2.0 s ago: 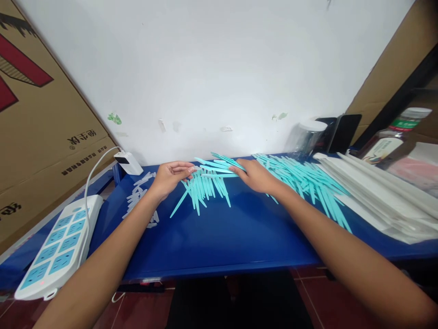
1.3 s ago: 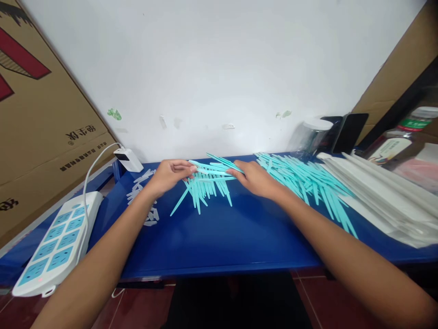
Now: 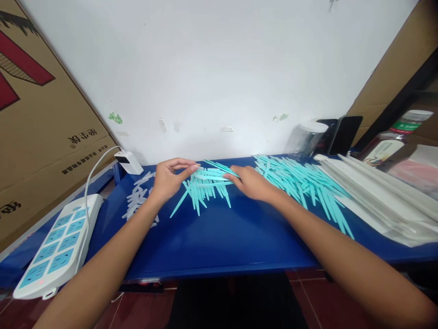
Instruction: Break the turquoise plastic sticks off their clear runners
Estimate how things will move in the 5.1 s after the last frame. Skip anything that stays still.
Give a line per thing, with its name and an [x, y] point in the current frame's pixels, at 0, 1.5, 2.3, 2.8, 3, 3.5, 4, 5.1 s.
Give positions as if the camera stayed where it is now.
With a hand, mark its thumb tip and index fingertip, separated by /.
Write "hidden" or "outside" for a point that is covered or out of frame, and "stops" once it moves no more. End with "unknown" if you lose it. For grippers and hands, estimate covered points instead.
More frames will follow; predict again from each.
bunch of turquoise plastic sticks: [219, 173] [214, 181] [225, 166] [229, 164] [231, 159] [283, 136] [297, 170] hidden
clear plastic cap: hidden hidden hidden hidden [157, 218] [169, 186] [185, 175] [188, 177]
left hand: [198, 166]/[195, 164] [207, 180]/[207, 180] [158, 215]/[162, 207] [149, 219]/[156, 212] [153, 223]/[153, 219] [169, 191]/[164, 192] [187, 178]/[182, 179] [190, 179]/[186, 181]
right hand: [225, 175]/[237, 181] [219, 185]/[230, 188] [232, 168]/[243, 175] [234, 167]/[243, 174] [235, 164]/[244, 170] [286, 146]/[289, 156] [294, 173]/[299, 181] [279, 170]/[284, 173]

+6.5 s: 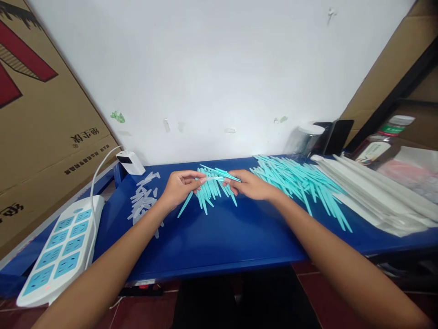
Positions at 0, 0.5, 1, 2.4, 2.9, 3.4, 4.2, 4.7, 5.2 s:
bunch of turquoise plastic sticks: [222, 175] [222, 180] [220, 180] [225, 172] [222, 186] [222, 186] [218, 186] [217, 190] [225, 171]
clear plastic cap: hidden hidden hidden [184, 177] [192, 173] [192, 177] [194, 176] [200, 185] hidden
left hand: [207, 181]/[205, 178] [214, 185]/[213, 183] [212, 186]/[211, 182] [188, 178]/[184, 181] [191, 175]/[188, 172] [191, 174]/[189, 175] [192, 177]/[190, 175] [197, 185]/[196, 183] [174, 198]/[171, 191]
right hand: [225, 180]/[228, 189] [222, 184]/[230, 192] [222, 182]/[232, 188] [229, 178]/[235, 187] [225, 189]/[232, 200] [224, 189]/[232, 200] [225, 190]/[234, 200] [224, 197]/[239, 204] [230, 181]/[244, 190]

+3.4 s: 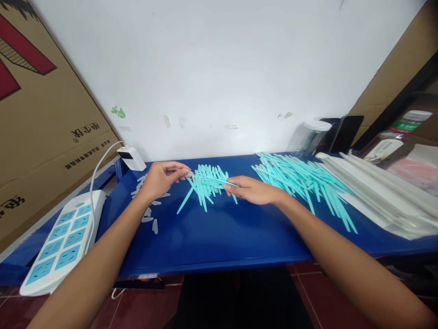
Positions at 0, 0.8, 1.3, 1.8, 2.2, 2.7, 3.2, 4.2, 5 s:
bunch of turquoise plastic sticks: [222, 183] [217, 182] [216, 187] [225, 168] [223, 175] [218, 180] [217, 180] [223, 172] [224, 178]
clear plastic cap: [191, 174] [193, 173] [198, 182] hidden hidden hidden hidden hidden hidden
clear plastic cap: hidden hidden hidden hidden [182, 180] [195, 173] [197, 173] hidden hidden
left hand: [189, 170]/[188, 171] [190, 173]/[189, 171] [196, 181]/[195, 179] [173, 195]/[170, 187] [184, 183]/[180, 183] [194, 175]/[194, 172] [196, 177]/[194, 171] [163, 199]/[163, 191] [188, 169]/[189, 167]
right hand: [224, 187]/[231, 198] [224, 187]/[234, 197] [223, 194]/[238, 202] [229, 178]/[244, 188] [228, 182]/[241, 191] [228, 185]/[239, 195] [227, 186]/[240, 195] [228, 177]/[231, 189] [226, 180]/[237, 194]

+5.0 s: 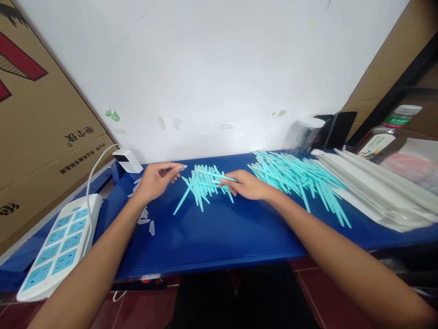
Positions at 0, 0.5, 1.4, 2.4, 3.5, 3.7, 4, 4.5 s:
bunch of turquoise plastic sticks: [219, 177] [213, 184] [214, 191] [235, 156] [270, 172] hidden hidden hidden
clear plastic cap: [183, 167] [190, 173] [207, 186] [187, 170] [190, 173] stops
left hand: [183, 170]/[185, 168] [191, 174]/[191, 173] [207, 188]/[208, 186] [187, 171]/[189, 175] [190, 174]/[188, 183] stops
right hand: [221, 179]/[233, 193] [224, 188]/[224, 186] [220, 194]/[220, 193] [239, 162]/[241, 167] [281, 173]/[280, 168] [266, 173]/[275, 171] [255, 171]/[271, 182] [255, 184]/[274, 184]

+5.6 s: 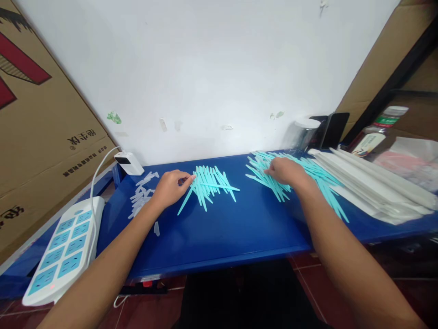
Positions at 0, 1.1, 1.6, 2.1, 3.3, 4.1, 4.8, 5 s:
bunch of turquoise plastic sticks: hidden hidden [221, 166] [239, 159] [221, 174] [221, 167] [226, 161] [223, 164]
handful of clear plastic caps: hidden hidden hidden [140, 200] [164, 197] [190, 170] [195, 174] [195, 174]
left hand: [195, 177]/[192, 185] [196, 180]/[195, 182] [161, 218]/[164, 207] [165, 216]/[150, 191] [172, 190]/[168, 199] [194, 154]/[193, 168] [203, 163]/[202, 164] [202, 162]/[204, 164]
right hand: [267, 171]/[273, 174] [244, 172]/[249, 171] [225, 172]/[229, 176] [237, 158]/[239, 160] [227, 185]/[227, 181] [221, 172]/[225, 180] [227, 167]/[229, 172] [226, 169]/[228, 175]

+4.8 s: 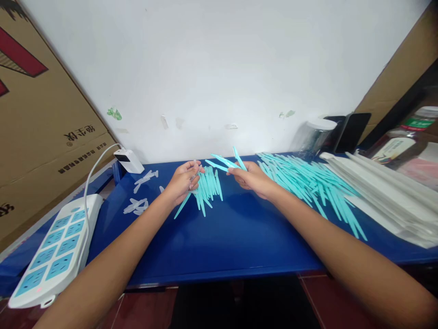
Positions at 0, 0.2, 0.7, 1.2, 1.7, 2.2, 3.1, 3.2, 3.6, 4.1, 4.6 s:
bunch of turquoise plastic sticks: [227, 164] [225, 166] [223, 168] [224, 169] [221, 169] [230, 159] [224, 175] stops
handful of clear plastic caps: [194, 175] [194, 176] [193, 176] [194, 176] [198, 178] [190, 178] [191, 177] [190, 178] [188, 184] [196, 183] [196, 179]
left hand: [203, 164]/[202, 165] [202, 164]/[204, 165] [198, 160]/[197, 167] [198, 160]/[196, 170] [204, 162]/[202, 171] [196, 157]/[202, 162] [200, 157]/[202, 164] [199, 158]/[204, 163] [199, 159]/[209, 159] [209, 164]/[216, 168] [205, 160]/[211, 170]
right hand: [228, 170]/[230, 175] [227, 172]/[229, 178] [227, 176]/[230, 180] [226, 175]/[227, 180] [223, 176]/[226, 182] [229, 165]/[230, 173] [229, 172]/[233, 187] stops

